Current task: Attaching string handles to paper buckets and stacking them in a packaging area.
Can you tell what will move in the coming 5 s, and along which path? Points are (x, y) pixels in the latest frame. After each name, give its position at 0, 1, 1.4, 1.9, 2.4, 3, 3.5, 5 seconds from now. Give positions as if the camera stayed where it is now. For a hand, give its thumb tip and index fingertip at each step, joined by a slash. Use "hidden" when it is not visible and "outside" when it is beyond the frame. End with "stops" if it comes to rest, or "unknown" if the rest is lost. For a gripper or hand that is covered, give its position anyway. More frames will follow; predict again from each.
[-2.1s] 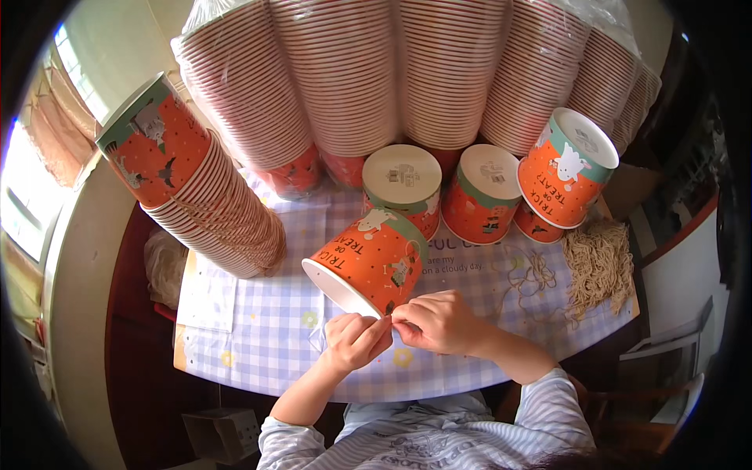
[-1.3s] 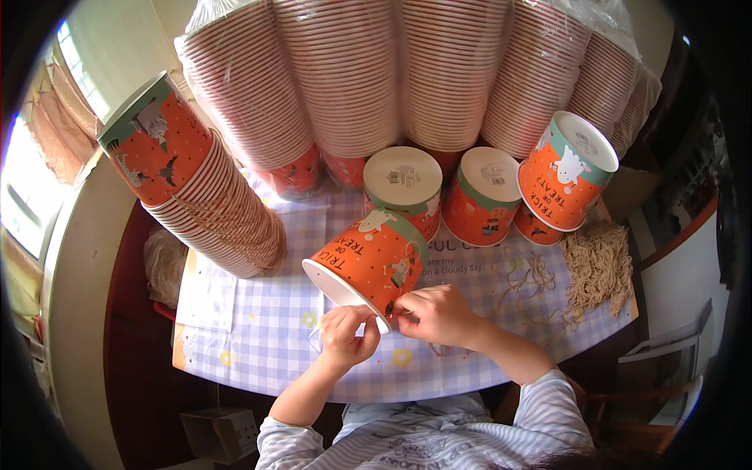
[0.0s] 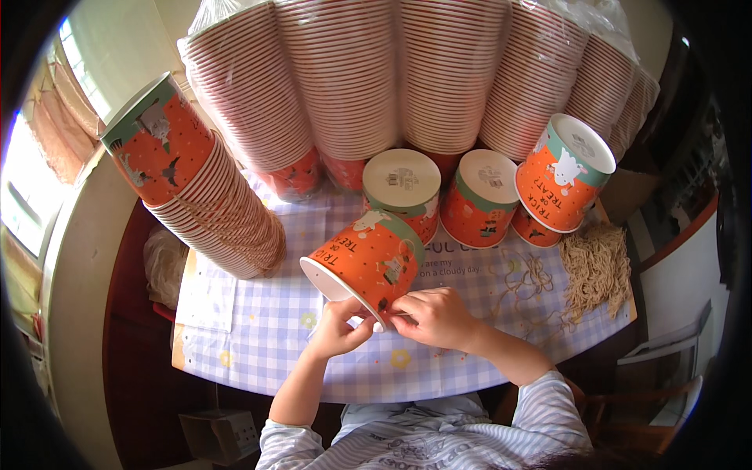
orange Halloween paper bucket: (363, 266) (352, 315) (362, 284) (372, 276) stops
piece of beige twine: (385, 314) (407, 303) (417, 264) (421, 257) (427, 253) (430, 247) (426, 249) (413, 256)
left hand: (369, 320)/(377, 308) (391, 313)/(398, 300) (413, 264)/(412, 257) (418, 238)/(417, 241) (417, 243)/(419, 245) (424, 244)/(424, 246) (426, 253)/(426, 251) (409, 249)/(409, 241)
right hand: (396, 318)/(399, 313) (405, 309)/(412, 310) (410, 274)/(416, 284) (426, 269)/(422, 268) (440, 255)/(439, 255) (441, 250)/(443, 245) (437, 244)/(438, 238) (423, 258)/(431, 244)

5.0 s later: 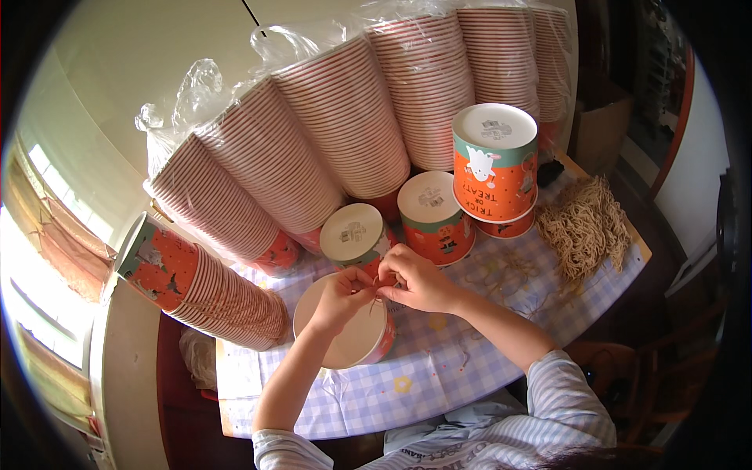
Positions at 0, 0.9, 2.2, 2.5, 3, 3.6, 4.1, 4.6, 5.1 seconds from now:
left hand: (374, 290)/(372, 284) (373, 302)/(373, 295) (372, 293)/(370, 290) (371, 293)/(365, 285) (371, 296)/(362, 285) (367, 290)/(358, 281) (366, 287)/(356, 279) (367, 285)/(360, 277) (375, 290)/(375, 286)
right hand: (381, 295)/(383, 282) (383, 288)/(384, 271) (381, 291)/(380, 273) (381, 289)/(382, 276) (383, 292)/(385, 283) (382, 294)/(383, 285) (378, 293)/(376, 282) (380, 284)/(380, 278) (382, 279)/(381, 277)

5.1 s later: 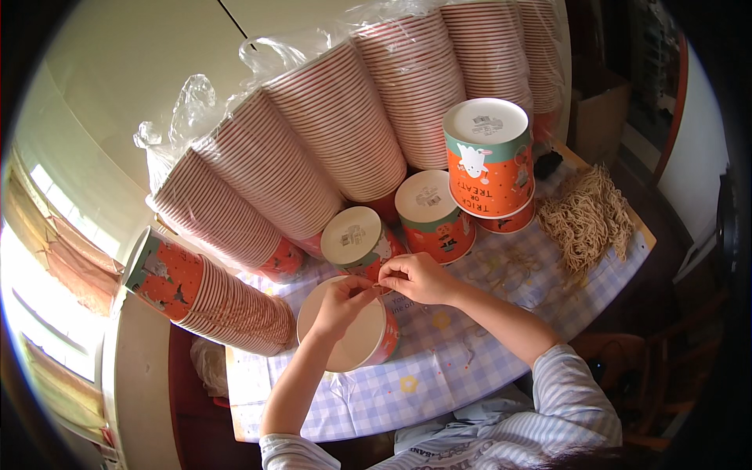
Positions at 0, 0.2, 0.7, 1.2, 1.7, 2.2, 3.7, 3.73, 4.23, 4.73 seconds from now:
piece of beige twine: (378, 287) (380, 289) (378, 292) (378, 292) (378, 293) (393, 292) (389, 384) (390, 383) (394, 391) (394, 395)
left hand: (377, 291)/(377, 287) (374, 288)/(375, 287) (366, 285)/(367, 287) (364, 282)/(365, 284) (367, 285)/(365, 285) (381, 305)/(369, 300) (389, 390)/(385, 391) (389, 389)/(386, 390) (377, 374)/(377, 376) (373, 369)/(371, 374)
right hand: (383, 281)/(382, 278) (385, 284)/(384, 278) (386, 290)/(383, 286) (390, 291)/(387, 288) (390, 300)/(387, 297) (404, 296)/(404, 293) (403, 407)/(407, 403) (403, 407)/(407, 403) (411, 417)/(416, 413) (417, 430)/(423, 425)

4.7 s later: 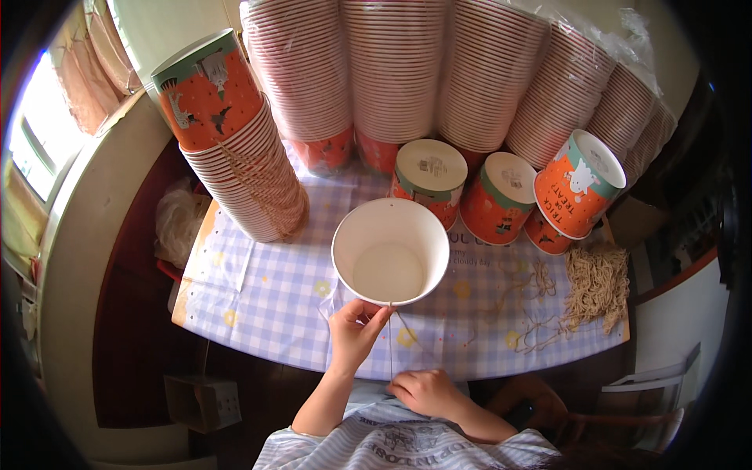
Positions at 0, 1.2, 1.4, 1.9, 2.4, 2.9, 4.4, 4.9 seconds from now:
orange Halloween paper bucket: (390, 253) (396, 287) (386, 295) (377, 279) (382, 281) stops
piece of beige twine: (390, 343) (475, 355) (429, 245) (422, 250) (434, 251) (443, 233) (420, 272) (422, 272)
left hand: (387, 307)/(380, 312) (346, 302)/(336, 300) (331, 290)/(346, 282) (357, 257)/(366, 251) (425, 276)/(423, 263) (430, 273)/(429, 264) (407, 280)/(408, 277) (407, 272)/(411, 282)
right hand: (391, 389)/(399, 386) (642, 345)/(613, 360) (533, 181)/(517, 173) (467, 213)/(473, 236) (471, 225)/(462, 245) (462, 226)/(440, 244) (432, 278)/(429, 270) (436, 277)/(432, 270)

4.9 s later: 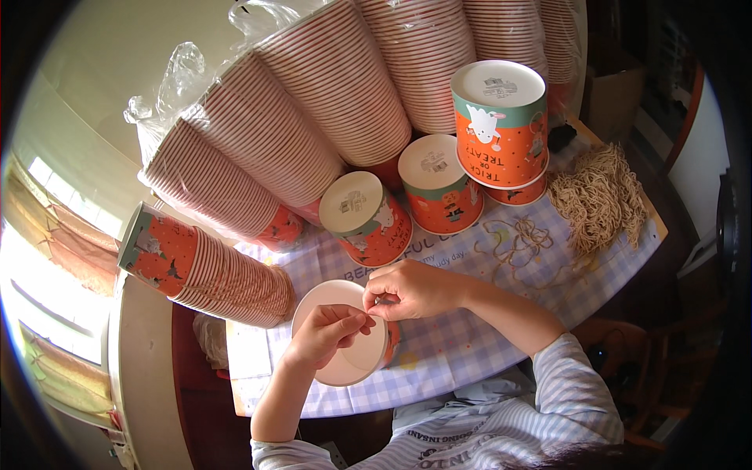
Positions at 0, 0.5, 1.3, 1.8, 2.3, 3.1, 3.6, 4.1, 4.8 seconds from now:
left hand: (357, 316)/(369, 321) (368, 320)/(369, 320) (370, 330)/(372, 321) (372, 330)/(375, 322) (372, 331)/(375, 323) (372, 331)/(376, 322) (372, 330)/(375, 325) (355, 330)/(356, 328) (352, 314)/(356, 315)
right hand: (376, 313)/(373, 308) (377, 317)/(371, 308) (401, 325)/(394, 320) (393, 312)/(387, 309) (393, 313)/(387, 312) (392, 314)/(394, 313) (389, 325)/(391, 320) (403, 319)/(386, 316) (398, 305)/(388, 299)

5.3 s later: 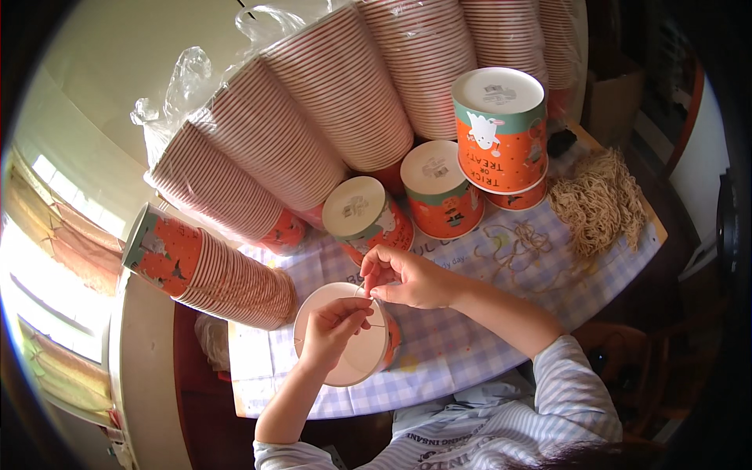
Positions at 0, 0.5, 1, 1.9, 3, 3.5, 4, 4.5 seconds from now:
piece of beige twine: (362, 291) (363, 289) (376, 297) (377, 316) stops
right hand: (373, 293)/(367, 279) (379, 297)/(368, 281) (393, 293)/(394, 287) (377, 316)/(375, 301) (378, 319)/(369, 301) stops

